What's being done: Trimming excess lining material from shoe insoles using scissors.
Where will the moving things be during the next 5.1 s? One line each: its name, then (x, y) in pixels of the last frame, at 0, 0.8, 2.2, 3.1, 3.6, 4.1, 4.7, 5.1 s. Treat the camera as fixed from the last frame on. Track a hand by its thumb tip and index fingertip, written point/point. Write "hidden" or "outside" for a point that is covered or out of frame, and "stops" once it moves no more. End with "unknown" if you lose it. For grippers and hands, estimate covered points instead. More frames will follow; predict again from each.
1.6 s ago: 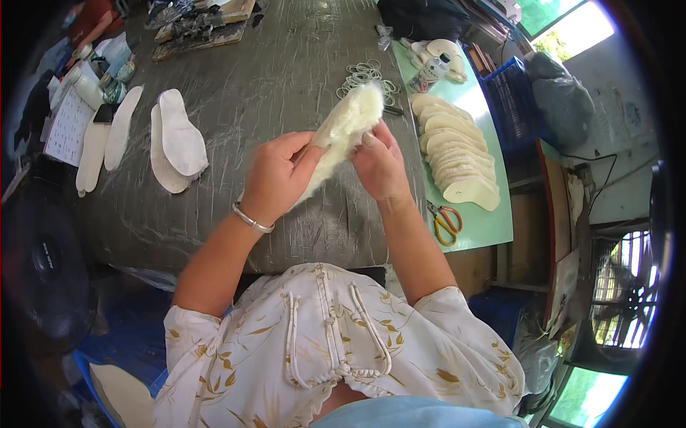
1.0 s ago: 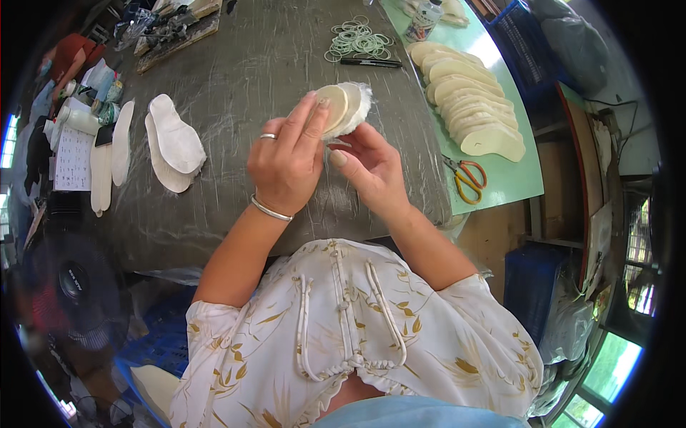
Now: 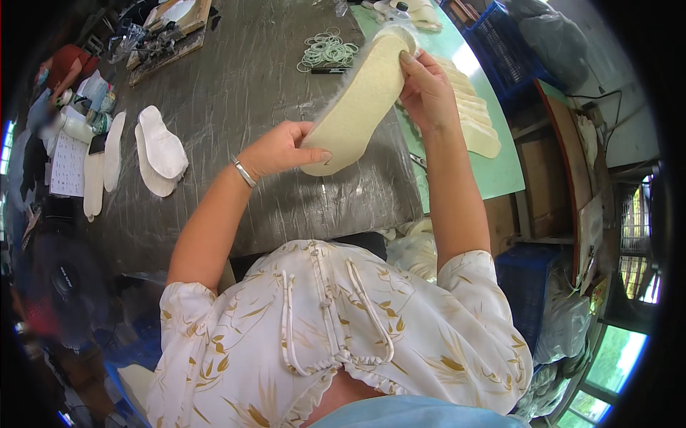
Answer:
cream insole with white fleece lining: (358, 105) (343, 121) (319, 119) (245, 117) (294, 120) (343, 117) (445, 163) (486, 179)
scissors with yellow and orange handles: (418, 162) (418, 162) (418, 162) (418, 162) (418, 162) (427, 164) (476, 203) (489, 215)
left hand: (329, 157)/(336, 139) (309, 173)/(317, 173) (269, 181)/(287, 165) (210, 114)/(209, 89) (265, 91)/(272, 73) (339, 84)/(347, 77) (461, 135)/(466, 129) (505, 151)/(507, 144)
right hand: (407, 54)/(395, 45) (397, 55)/(394, 53) (361, 46)/(360, 51) (321, 157)/(324, 128) (337, 159)/(342, 128) (439, 176)/(439, 166) (469, 213)/(471, 203) (480, 229)/(483, 214)

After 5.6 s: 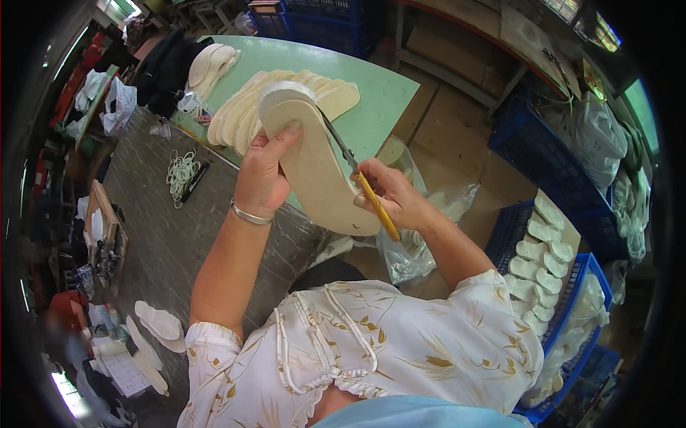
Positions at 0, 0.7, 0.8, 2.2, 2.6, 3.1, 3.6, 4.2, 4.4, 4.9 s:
cream insole with white fleece lining: (312, 166) (302, 154) (301, 153) (311, 154) (313, 157) (318, 161) (320, 165) (321, 165) (322, 166) (327, 164)
scissors with yellow and orange handles: (358, 173) (356, 180) (356, 180) (357, 171) (368, 171) (374, 172) (374, 170) stops
left hand: (290, 125)/(294, 108) (276, 132)/(282, 113) (276, 132)/(283, 113) (294, 136)/(299, 118) (294, 140)/(301, 121) (310, 146)/(316, 130) (317, 147)/(324, 132) (319, 145)/(327, 128) (322, 146)/(329, 130) (326, 146)/(334, 131)
right hand: (355, 200)/(359, 181) (357, 211)/(367, 178) (355, 210)/(367, 178) (352, 202)/(373, 177) (363, 203)/(377, 173) (376, 201)/(374, 181) (373, 198)/(374, 178) (367, 201)/(375, 178) (372, 196)/(380, 177) (370, 194)/(375, 171)

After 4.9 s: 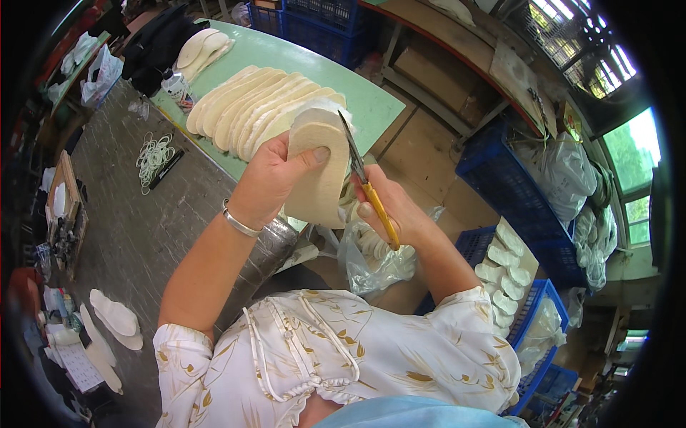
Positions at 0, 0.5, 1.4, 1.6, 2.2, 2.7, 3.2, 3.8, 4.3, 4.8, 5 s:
cream insole with white fleece lining: (319, 171) (308, 175) (334, 175) (340, 176) (342, 178) (336, 178) (335, 181) (356, 183) (356, 177) (333, 156) (319, 159)
scissors with yellow and orange handles: (363, 180) (368, 180) (405, 188) (412, 187) (415, 188) (413, 187) (416, 192) (431, 227) (417, 160) (396, 134) (389, 142)
left hand: (324, 153)/(331, 139) (321, 154)/(328, 143) (355, 159)/(364, 151) (363, 160)/(373, 154) (372, 163)/(380, 156) (367, 166)/(376, 159) (367, 171)/(373, 167) (380, 174)/(385, 171) (370, 169)/(382, 149) (349, 186)/(345, 178) (331, 164)/(343, 159)
right hand: (356, 206)/(360, 184) (361, 207)/(366, 184) (397, 210)/(404, 192) (404, 208)/(409, 189) (407, 210)/(413, 192) (404, 211)/(416, 193) (408, 211)/(419, 195) (427, 256)/(426, 229) (396, 175)/(412, 159) (372, 148)/(387, 139) (360, 156)/(375, 147)

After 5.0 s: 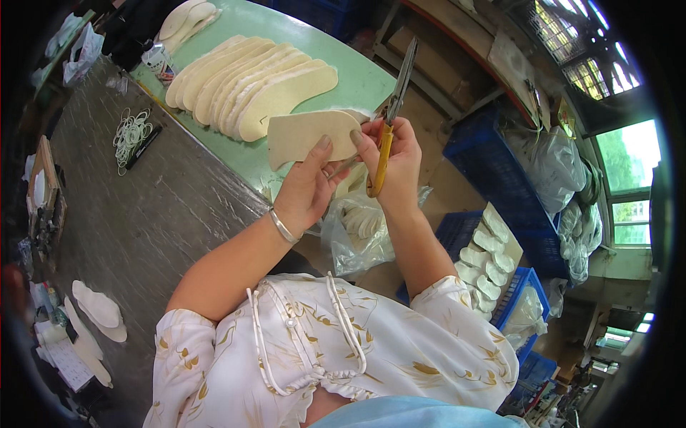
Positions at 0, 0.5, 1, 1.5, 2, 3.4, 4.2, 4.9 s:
cream insole with white fleece lining: (311, 134) (270, 99) (298, 108) (324, 126) (329, 124) (329, 121) (353, 109) (407, 87)
scissors with yellow and orange handles: (389, 120) (343, 177) (367, 177) (382, 175) (388, 172) (399, 178) (417, 177) (452, 198)
left hand: (324, 140)/(337, 135) (261, 101)/(261, 92) (302, 111)/(300, 104) (339, 137)/(336, 124) (346, 135)/(344, 125) (354, 141)/(353, 124) (375, 135)/(376, 119) (416, 104)/(417, 89)
right hand: (357, 133)/(373, 124) (331, 207)/(343, 182) (349, 199)/(366, 185) (365, 194)/(379, 184) (371, 192)/(385, 178) (387, 207)/(394, 182) (403, 205)/(416, 177) (441, 195)/(455, 204)

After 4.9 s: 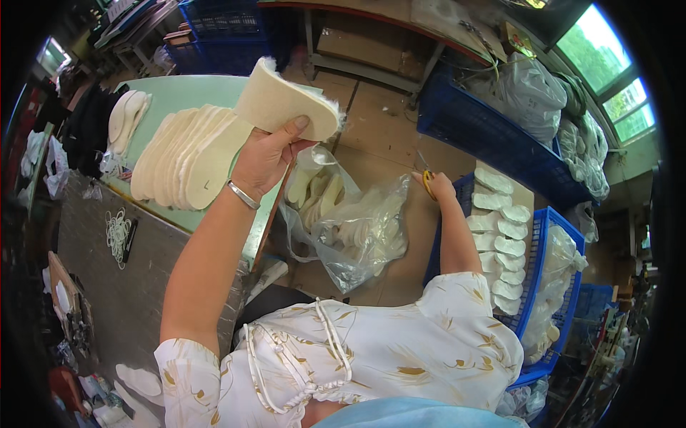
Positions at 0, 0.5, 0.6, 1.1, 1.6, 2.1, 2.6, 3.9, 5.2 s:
cream insole with white fleece lining: (284, 105) (223, 129) (208, 134) (190, 138) (173, 142) (162, 195) (142, 230) (206, 194) (177, 199)
scissors with yellow and orange handles: (426, 173) (287, 135) (298, 124) (312, 117) (300, 123) (241, 139) (216, 161) (220, 151) (160, 263)
left hand: (298, 116)/(298, 99) (229, 130)/(233, 118) (217, 134)/(222, 121) (193, 136)/(201, 127) (179, 139)/(187, 130) (155, 185)/(161, 162) (141, 222)/(142, 204) (221, 258)/(201, 240) (159, 394)/(161, 396)
right hand: (412, 175)/(432, 177) (274, 157)/(282, 138) (274, 147)/(283, 130) (295, 132)/(309, 126) (287, 139)/(299, 130) (221, 174)/(231, 152) (201, 192)/(209, 175) (231, 160)/(222, 146) (168, 261)/(158, 248)

